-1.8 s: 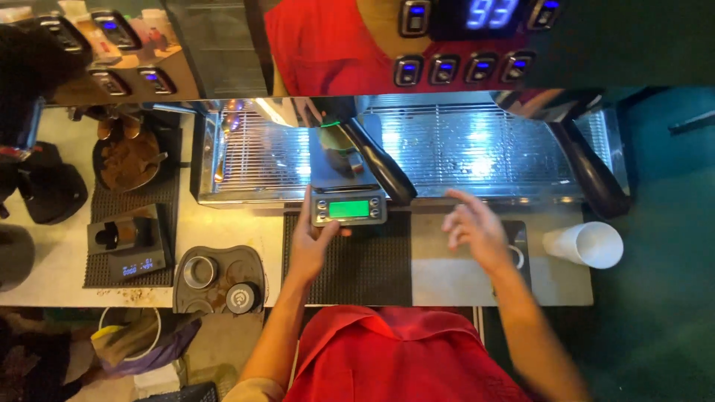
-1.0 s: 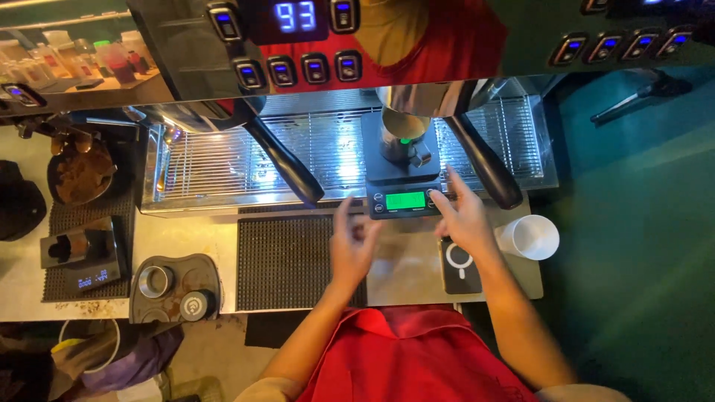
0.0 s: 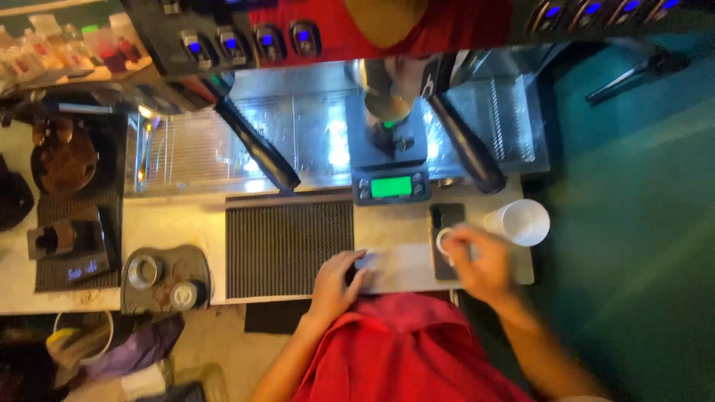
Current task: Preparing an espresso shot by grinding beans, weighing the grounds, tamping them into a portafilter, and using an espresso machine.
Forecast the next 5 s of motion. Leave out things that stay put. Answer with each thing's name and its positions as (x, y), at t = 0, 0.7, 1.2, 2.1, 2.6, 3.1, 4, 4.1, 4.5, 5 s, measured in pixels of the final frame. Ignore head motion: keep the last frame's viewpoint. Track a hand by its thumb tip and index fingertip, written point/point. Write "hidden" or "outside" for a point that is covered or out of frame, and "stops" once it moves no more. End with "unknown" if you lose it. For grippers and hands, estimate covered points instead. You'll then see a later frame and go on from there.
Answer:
portafilter with black handle: (239, 126) (239, 126) (191, 149) (192, 259) (59, 352) (68, 350) (57, 356) (59, 355) (50, 355) (54, 352)
brown and yellow cloth: (78, 342) (78, 342) (78, 342) (78, 342) (66, 354) (22, 371) (85, 342) (81, 342) (65, 334) (75, 342)
left hand: (369, 275)/(369, 256) (339, 263)/(342, 253) (242, 267)/(247, 256) (164, 330)/(170, 325) (29, 379)/(87, 350) outside/(29, 387) (78, 353)/(82, 354) (69, 361)/(70, 356) (50, 381)/(51, 346) (48, 355)/(72, 354)
right hand: (441, 248)/(440, 250) (360, 229)/(349, 214) (194, 150)/(193, 147) (208, 279)/(200, 271) (90, 360)/(79, 340) (94, 361)/(81, 342) (66, 368)/(70, 355) (69, 366)/(75, 353) (58, 370)/(64, 360) (65, 370)/(70, 347)

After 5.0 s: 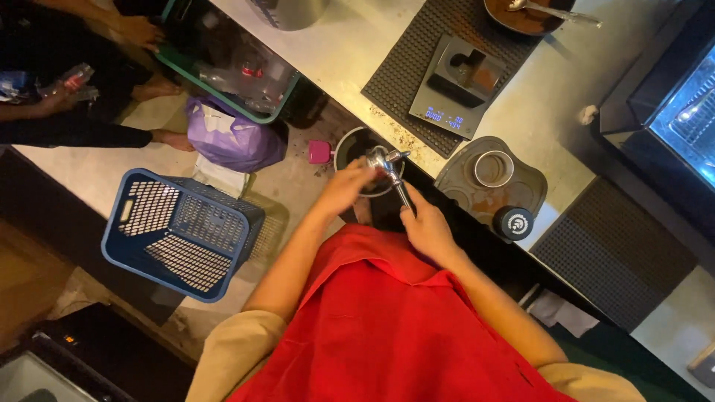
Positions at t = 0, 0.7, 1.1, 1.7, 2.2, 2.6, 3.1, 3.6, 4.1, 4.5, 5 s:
portafilter with black handle: (397, 182) (438, 215) (578, 268) (619, 261) (578, 128) (512, 65) (519, 70) stops
metal dosing ring: (493, 169) (493, 169) (510, 159) (624, 230) (491, 43) stops
metal spoon: (553, 12) (553, 12) (553, 12) (553, 12) (553, 12) (553, 12) (553, 12) outside outside outside outside
left hand: (374, 174)/(372, 181) (415, 202)/(419, 182) (506, 192)/(540, 165) (616, 258)/(656, 219) (463, 96)/(487, 22) (446, 92)/(470, 33) (430, 44)/(429, 11) (410, 38)/(413, 28) (411, 45)/(414, 40) (414, 45)/(415, 43) (414, 44)/(415, 47)
right hand: (404, 210)/(400, 184) (446, 240)/(433, 218) (581, 282)/(578, 266) (625, 274)/(615, 260) (572, 140)/(576, 124) (517, 80)/(524, 64) (472, 144)/(484, 115) outside outside outside outside

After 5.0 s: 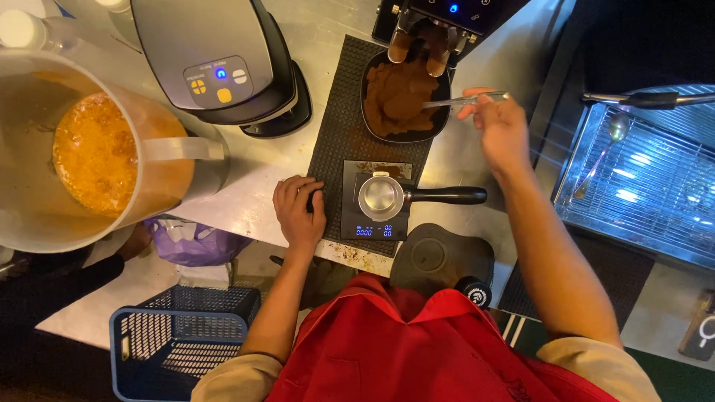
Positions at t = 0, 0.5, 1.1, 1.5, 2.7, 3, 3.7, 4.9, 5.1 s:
portafilter with black handle: (419, 195) (419, 195) (419, 195) (419, 195) (419, 195) (419, 195) (419, 195) (448, 305) (412, 322)
metal spoon: (445, 103) (425, 193) (451, 110) (460, 114) (441, 116) (450, 116) (447, 191) (435, 126) (435, 126)
left hand: (319, 187)/(322, 185) (318, 187)/(324, 186) (319, 188)/(324, 187) (316, 189)/(323, 187) (317, 191)/(324, 186) (317, 191)/(324, 186) (318, 187)/(324, 187) (342, 228)/(337, 211) (411, 302)/(417, 282)
right hand: (479, 95)/(461, 115) (458, 205)/(442, 193) (473, 109)/(465, 106) (486, 112)/(466, 113) (468, 114)/(459, 108) (485, 114)/(474, 109) (485, 199)/(473, 191) (444, 325)/(444, 332) (411, 340)/(408, 344)

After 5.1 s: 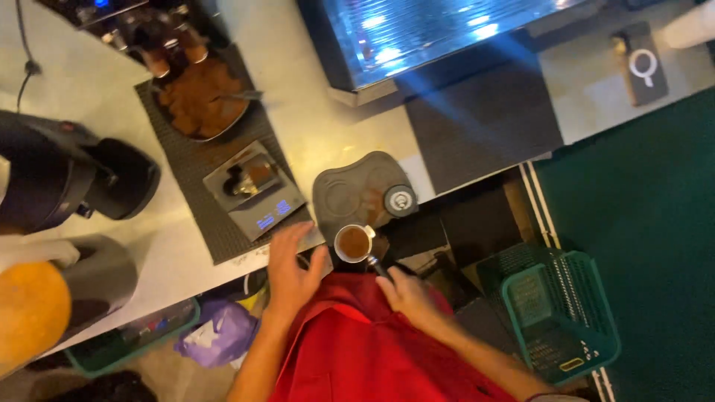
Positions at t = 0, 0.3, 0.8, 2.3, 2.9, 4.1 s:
portafilter with black handle: (372, 261) (370, 261) (370, 254) (375, 258) (373, 257) (94, 217)
metal dosing ring: (353, 242) (363, 247) (350, 193) (340, 184) stops
round black coffee distributor with white logo: (399, 200) (399, 200) (399, 200) (353, 233) (354, 238) (396, 192)
left hand: (318, 245)/(310, 225) (376, 267)/(362, 220) (376, 216)/(365, 168) (366, 259)/(342, 246) (362, 267)/(366, 227) (200, 252)/(180, 247)
right hand: (378, 276)/(386, 282) (376, 273)/(378, 288) (375, 266)/(381, 280) (379, 270)/(390, 288) (381, 270)/(390, 288) (107, 227)/(120, 235)

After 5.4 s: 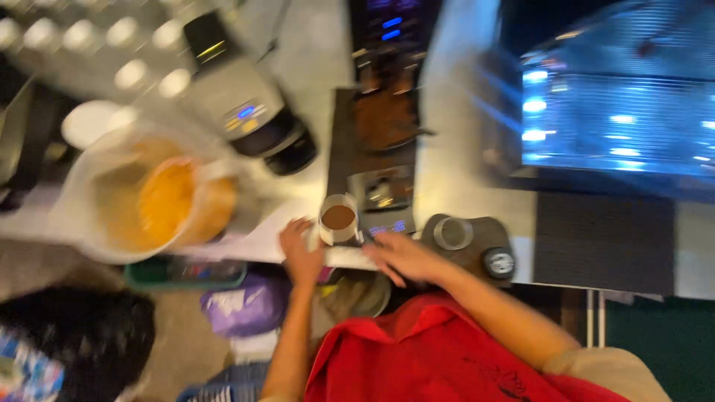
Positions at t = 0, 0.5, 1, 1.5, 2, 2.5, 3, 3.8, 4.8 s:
portafilter with black handle: (362, 236) outside outside outside outside stops
left hand: (326, 233)/(312, 226) (617, 247)/(610, 241) (603, 233)/(600, 232) (605, 233)/(602, 232) (598, 236)/(596, 234) (674, 233)/(671, 224) (699, 231)/(687, 219) (702, 230)/(682, 218) (711, 228)/(690, 218)
right hand: (367, 245)/(380, 260) (697, 159)/(684, 136) outside outside outside outside outside outside outside

